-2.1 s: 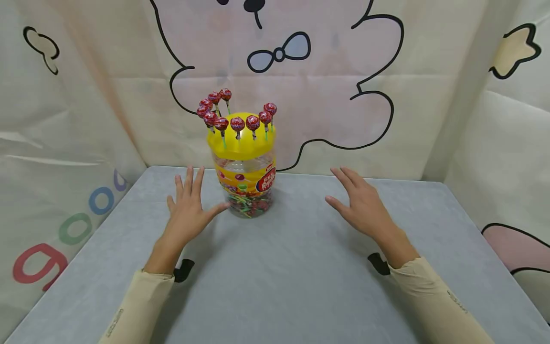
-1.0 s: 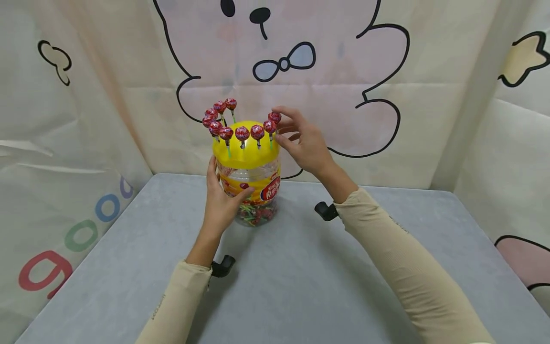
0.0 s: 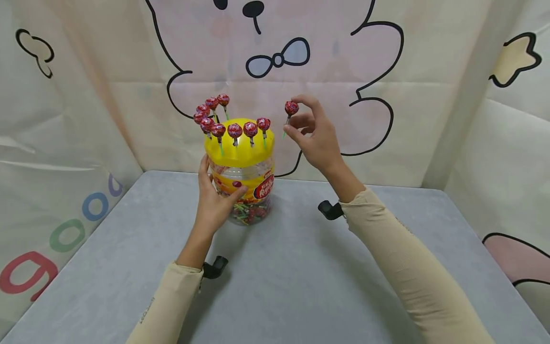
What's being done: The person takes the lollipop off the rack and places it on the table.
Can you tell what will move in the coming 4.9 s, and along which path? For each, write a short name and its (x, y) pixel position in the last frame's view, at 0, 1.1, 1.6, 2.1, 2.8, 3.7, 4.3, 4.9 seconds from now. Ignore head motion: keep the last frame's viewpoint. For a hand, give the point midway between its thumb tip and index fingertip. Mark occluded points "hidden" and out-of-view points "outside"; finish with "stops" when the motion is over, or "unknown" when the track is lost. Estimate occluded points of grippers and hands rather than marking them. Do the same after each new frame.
red lollipop with green stick: (290, 114) (291, 192) (291, 201) stops
right hand: (291, 112) (293, 190) (293, 200) (292, 201) (295, 200) (271, 165) (269, 161) (272, 157)

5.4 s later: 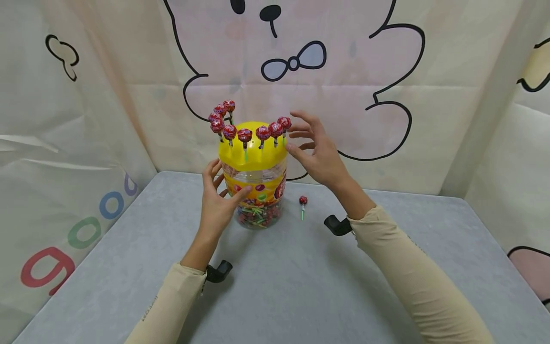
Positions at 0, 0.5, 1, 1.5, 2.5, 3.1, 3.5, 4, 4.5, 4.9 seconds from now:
red lollipop with green stick: (284, 128) (285, 126) (296, 117) (312, 164) (318, 195) (316, 204) (317, 206) stops
right hand: (291, 129) (288, 127) (297, 117) (313, 161) (320, 194) (319, 202) (319, 205) (319, 205) (308, 185) (288, 164)

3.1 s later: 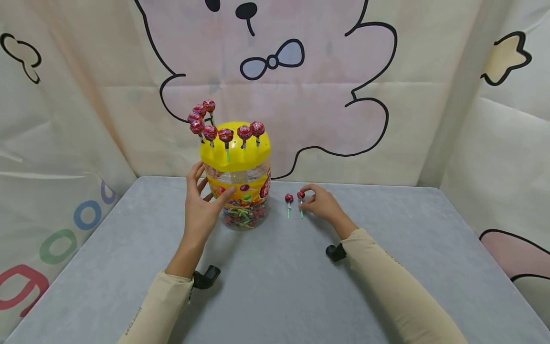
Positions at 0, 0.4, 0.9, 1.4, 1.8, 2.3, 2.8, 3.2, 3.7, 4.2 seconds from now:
red lollipop with yellow stick: (257, 134) (257, 134) (257, 134) (257, 134) (257, 134) (257, 134) (261, 129) (262, 128) (263, 127) (268, 121)
right hand: (304, 200) (304, 202) (304, 202) (292, 182) (271, 163) (267, 159) (269, 133) (266, 130) (267, 127) (272, 120)

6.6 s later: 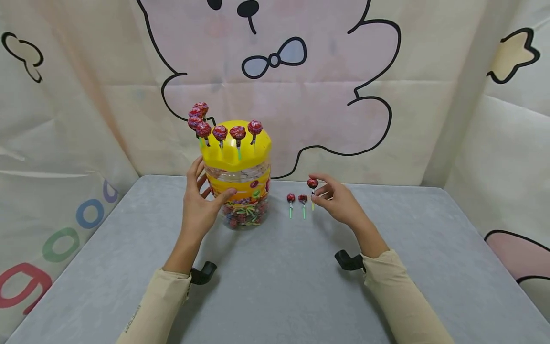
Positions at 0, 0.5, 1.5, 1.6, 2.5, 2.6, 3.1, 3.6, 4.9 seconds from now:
red lollipop with yellow stick: (313, 188) (317, 194) (315, 202) (315, 202) (316, 203) (316, 203) (310, 201) stops
right hand: (314, 187) (320, 193) (317, 201) (317, 201) (318, 201) (318, 200) (283, 176) (269, 179) (271, 171)

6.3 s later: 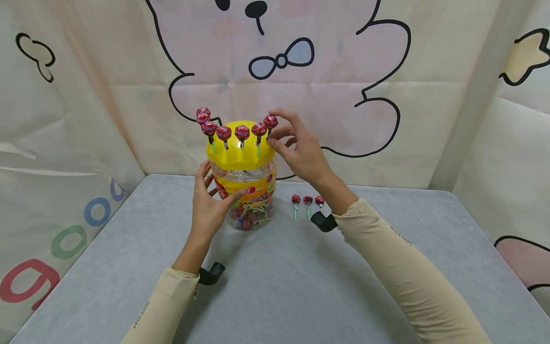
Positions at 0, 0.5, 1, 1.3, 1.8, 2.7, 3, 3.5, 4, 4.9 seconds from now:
red lollipop with yellow-green stick: (270, 127) (271, 127) (269, 125) (271, 121) (277, 123) (305, 159) (314, 167) (323, 179) (326, 184) (337, 191)
right hand: (273, 125) (274, 125) (274, 123) (275, 120) (282, 121) (309, 157) (318, 165) (327, 177) (330, 183) (342, 190)

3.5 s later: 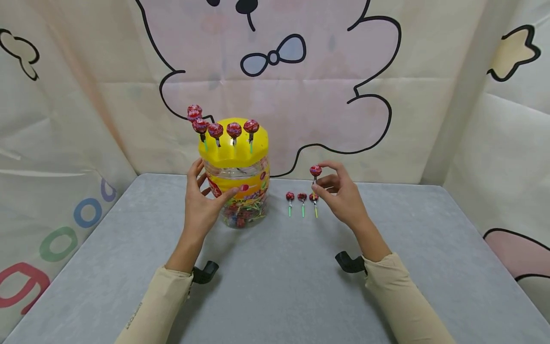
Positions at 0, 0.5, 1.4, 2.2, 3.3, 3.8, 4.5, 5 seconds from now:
red lollipop with yellow-green stick: (315, 176) (319, 181) (330, 187) (330, 201) stops
right hand: (320, 174) (324, 180) (335, 187) (336, 199) (335, 201) (326, 192) (272, 185) (271, 182)

